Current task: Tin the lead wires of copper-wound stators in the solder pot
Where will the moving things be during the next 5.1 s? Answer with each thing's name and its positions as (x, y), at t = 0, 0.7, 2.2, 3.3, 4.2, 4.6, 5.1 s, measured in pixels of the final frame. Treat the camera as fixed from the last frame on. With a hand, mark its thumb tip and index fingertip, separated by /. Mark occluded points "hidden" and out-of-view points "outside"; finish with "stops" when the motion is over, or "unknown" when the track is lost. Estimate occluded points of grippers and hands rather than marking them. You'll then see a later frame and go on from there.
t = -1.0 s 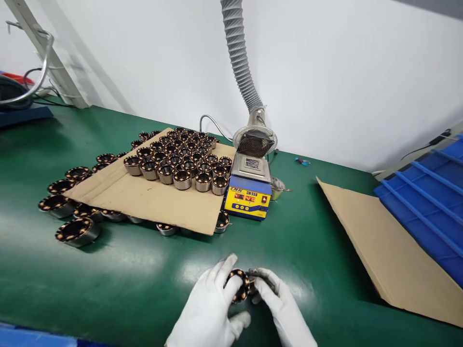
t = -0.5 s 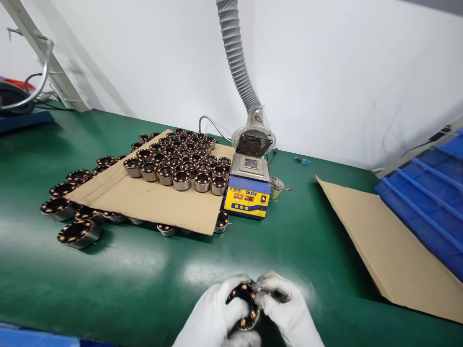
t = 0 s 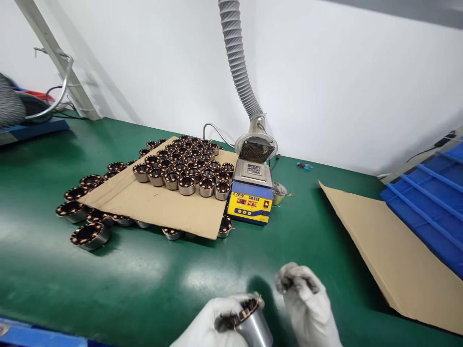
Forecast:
copper-wound stator: (245, 308) (243, 303) (249, 300) (232, 303) stops
right hand: (297, 280)/(293, 276) (251, 292)/(238, 288) (258, 280)/(233, 286) (218, 309)/(229, 298) (220, 308)/(233, 278) (220, 309)/(239, 274) (222, 306)/(233, 278)

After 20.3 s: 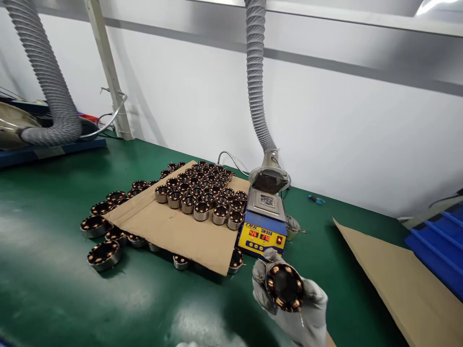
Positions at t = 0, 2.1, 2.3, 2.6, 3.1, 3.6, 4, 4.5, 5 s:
copper-wound stator: (201, 211) (201, 211) (201, 211) (200, 214) (218, 310) outside outside outside outside

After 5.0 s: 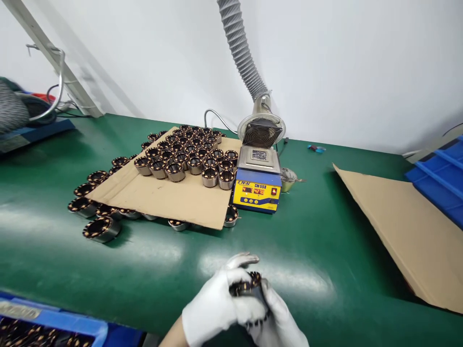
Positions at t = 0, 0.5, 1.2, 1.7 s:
copper-wound stator: (250, 297) (252, 288) (255, 285) (257, 293)
small flat metal blade: hidden hidden (245, 262) (237, 273)
left hand: (257, 311)/(253, 283) (257, 279)/(263, 279) (229, 243)/(225, 232) (237, 248)/(235, 249)
right hand: (264, 278)/(243, 274) (261, 277)/(244, 275) (266, 269)/(240, 264) (266, 274)/(240, 285)

